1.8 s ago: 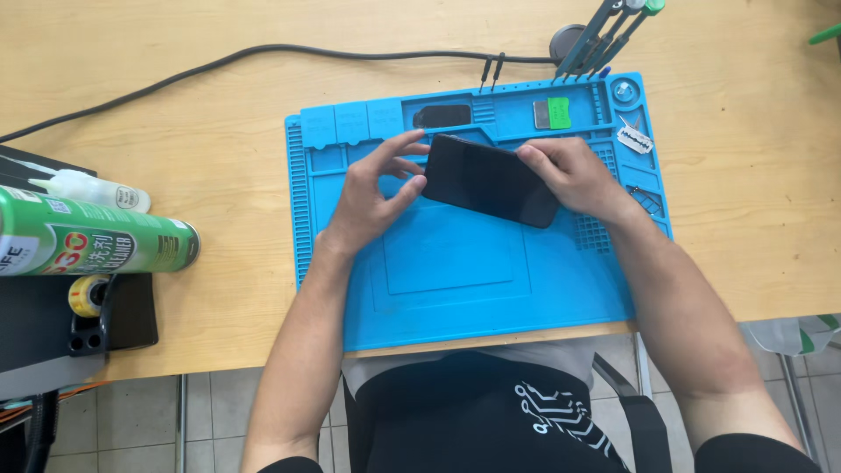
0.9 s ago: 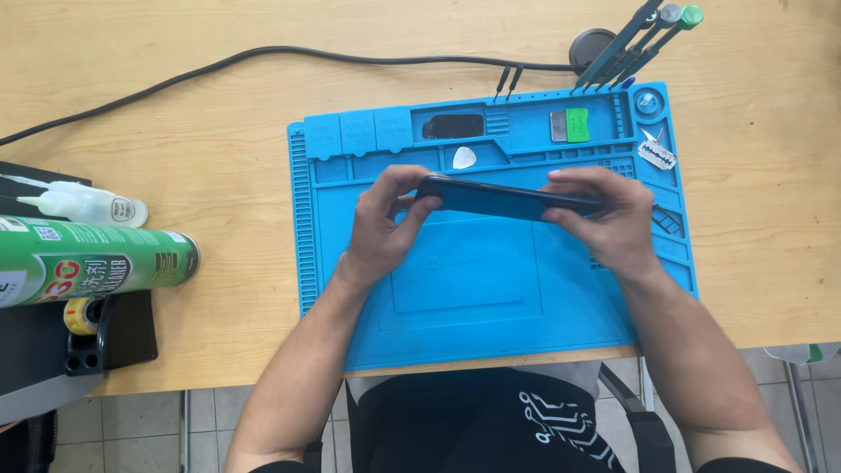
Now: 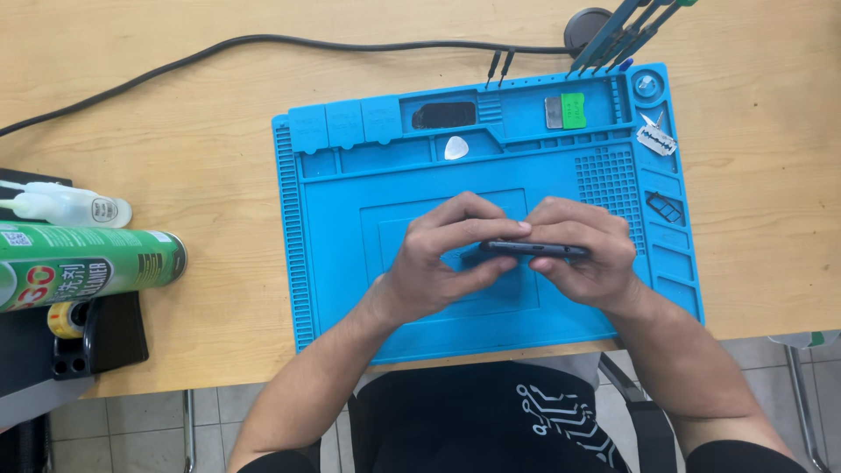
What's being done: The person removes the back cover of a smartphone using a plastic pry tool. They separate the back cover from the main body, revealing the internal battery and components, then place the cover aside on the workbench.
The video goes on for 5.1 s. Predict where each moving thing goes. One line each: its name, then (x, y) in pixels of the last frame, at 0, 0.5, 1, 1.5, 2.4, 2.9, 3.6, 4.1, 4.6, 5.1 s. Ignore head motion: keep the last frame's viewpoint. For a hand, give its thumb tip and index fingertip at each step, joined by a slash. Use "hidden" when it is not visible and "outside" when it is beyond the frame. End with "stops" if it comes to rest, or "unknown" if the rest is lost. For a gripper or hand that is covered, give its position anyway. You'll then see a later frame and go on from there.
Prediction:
black smartphone: (532, 251) (532, 252) (532, 249) (528, 247) (494, 230) (494, 229) (452, 205) (442, 218) (445, 224) (438, 227)
left hand: (517, 267)/(525, 237) (511, 264)/(525, 241) (511, 262)/(525, 234) (509, 259)/(521, 236) (464, 227)/(474, 207) (469, 243)/(471, 220) (432, 204)/(405, 165) (438, 212)/(421, 180) (446, 221)/(434, 193) (443, 220)/(431, 199)
right hand: (524, 267)/(517, 250) (531, 265)/(514, 252) (544, 262)/(512, 245) (552, 266)/(523, 241) (490, 273)/(489, 229) (518, 237)/(520, 225) (543, 214)/(516, 208) (516, 240)/(498, 237) (511, 249)/(497, 239) (485, 240)/(474, 214)

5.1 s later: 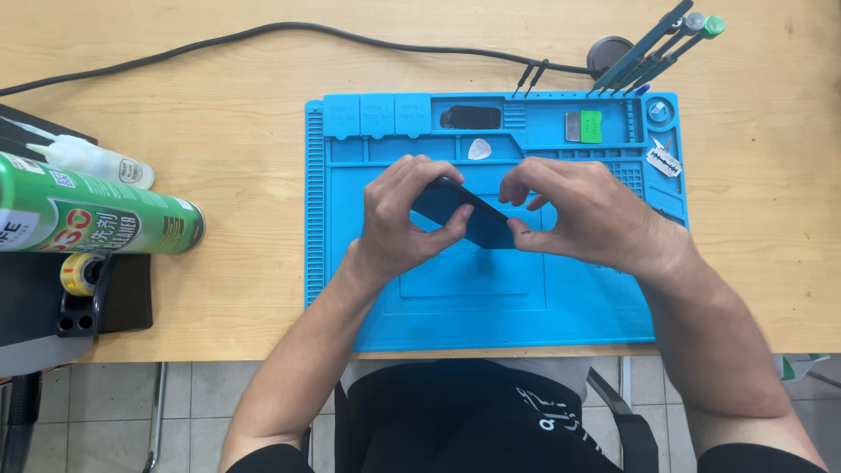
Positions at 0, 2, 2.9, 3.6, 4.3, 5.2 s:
black smartphone: (467, 215) (480, 158) (548, 155) (540, 159) (541, 161) (530, 157)
left hand: (472, 208)/(465, 186) (442, 171)/(426, 152) (522, 218)/(527, 198) (509, 220)/(517, 209) (501, 238)/(517, 199) (499, 169)/(511, 143)

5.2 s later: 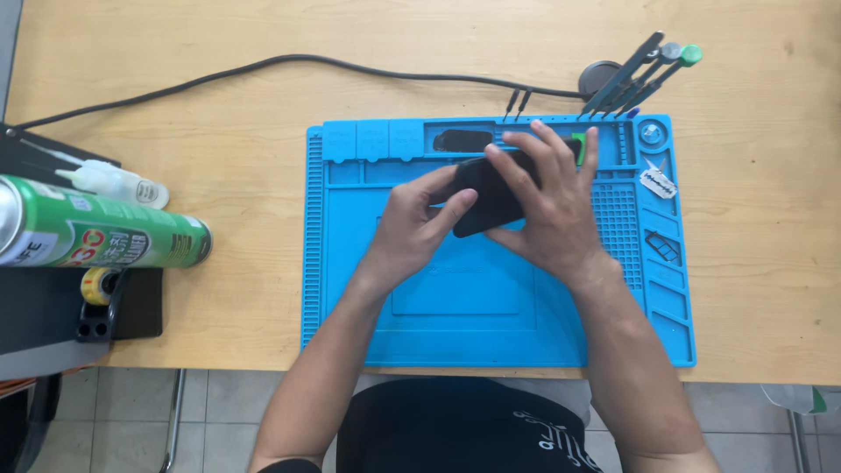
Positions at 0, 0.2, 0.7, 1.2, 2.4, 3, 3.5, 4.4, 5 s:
black smartphone: (510, 185) (499, 199) (508, 184) (517, 177) (508, 194) (526, 191) (528, 190) (513, 189) (552, 177)
left hand: (476, 198)/(489, 172) (453, 191)/(485, 184) (440, 214)/(463, 212) (453, 219)/(473, 210) (475, 218)/(484, 189) (473, 228)/(488, 194) (479, 236)/(495, 191) (476, 227)/(485, 187) (455, 206)/(461, 197)
right hand: (470, 240)/(481, 159) (488, 221)/(477, 164) (506, 203)/(453, 190) (491, 190)/(456, 189) (476, 187)/(476, 154) (482, 199)/(481, 158) (492, 191)/(489, 149) (480, 217)/(511, 131) (508, 188)/(607, 110)

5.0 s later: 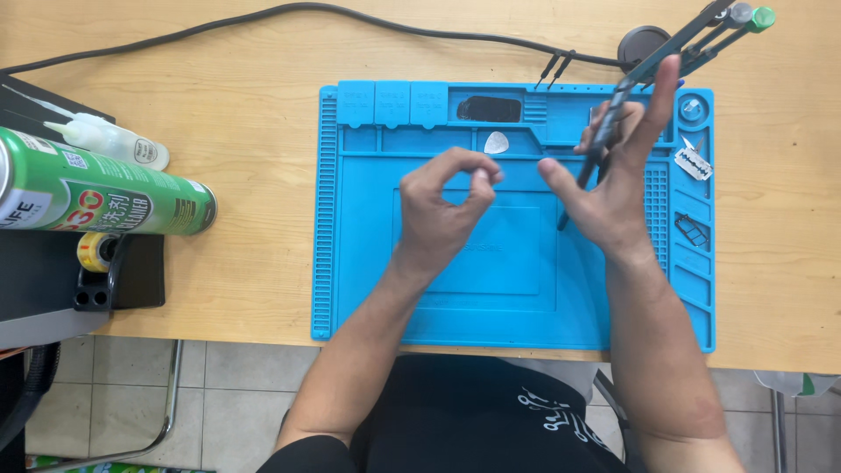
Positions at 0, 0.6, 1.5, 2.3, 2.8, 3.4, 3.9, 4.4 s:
black smartphone: (595, 151) (556, 143) (434, 169) (438, 173) (440, 178) (450, 190) stops
left hand: (488, 179)/(496, 169) (503, 188)/(517, 159) (428, 145)/(435, 100) (438, 151)/(441, 125) (443, 155)/(447, 136) (450, 159)/(457, 153) (450, 156)/(461, 151) (444, 152)/(466, 147)
right hand: (542, 162)/(669, 77) (642, 132)/(606, 107) (487, 220)/(469, 209) (478, 216)/(482, 198) (475, 209)/(479, 195) (474, 201)/(484, 187) (469, 178)/(476, 160) (466, 156)/(477, 118)

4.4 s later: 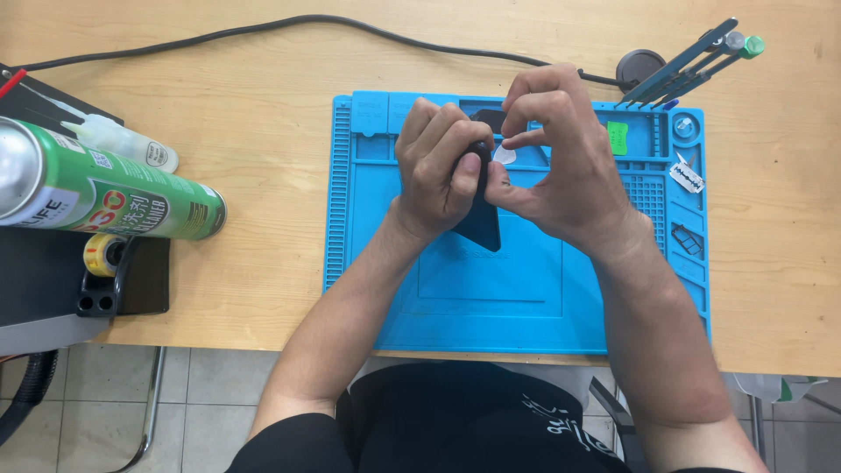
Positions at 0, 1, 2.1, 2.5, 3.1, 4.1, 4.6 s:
black smartphone: (477, 200) (480, 141) (558, 128) (565, 130) (597, 113) (588, 120) (594, 123)
left hand: (475, 158)/(490, 154) (461, 117)/(454, 75) (549, 230)/(565, 155) (550, 229)/(565, 157) (529, 190)/(551, 161) (524, 191)/(544, 164) (535, 199)/(553, 159)
right hand: (490, 164)/(509, 127) (506, 200)/(510, 141) (573, 178)/(571, 110) (573, 177)/(580, 103) (559, 168)/(630, 92) (548, 179)/(621, 101) (610, 172)/(587, 104)

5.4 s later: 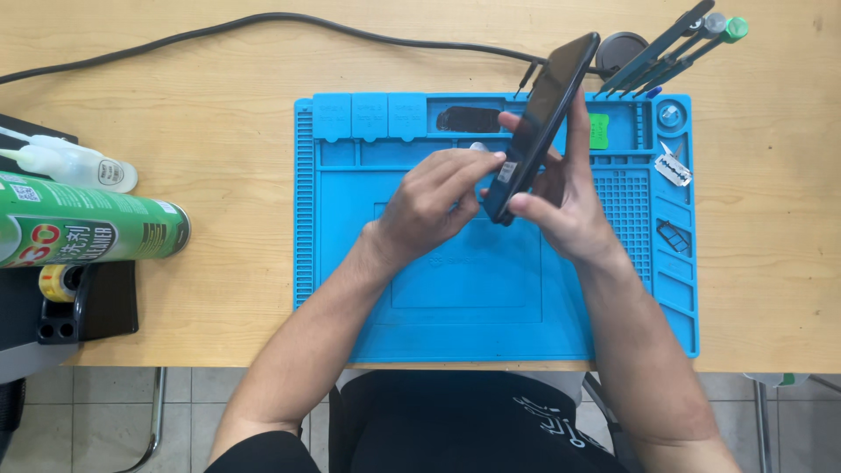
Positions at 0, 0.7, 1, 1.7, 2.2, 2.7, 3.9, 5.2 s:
black smartphone: (540, 129) (435, 153) (409, 152) (408, 160) (409, 161) (462, 199) (479, 192) (454, 204)
left hand: (476, 185)/(500, 163) (427, 141)/(340, 73) (401, 128)/(356, 91) (409, 140)/(370, 100) (412, 143)/(364, 86) (502, 224)/(465, 109) (494, 233)/(471, 126) (463, 233)/(509, 170)
right hand: (514, 204)/(573, 97) (486, 200)/(488, 173) (485, 216)/(471, 198) (471, 231)/(461, 211) (473, 228)/(465, 203) (512, 206)/(512, 170) (525, 210)/(521, 185) (533, 213)/(525, 180)

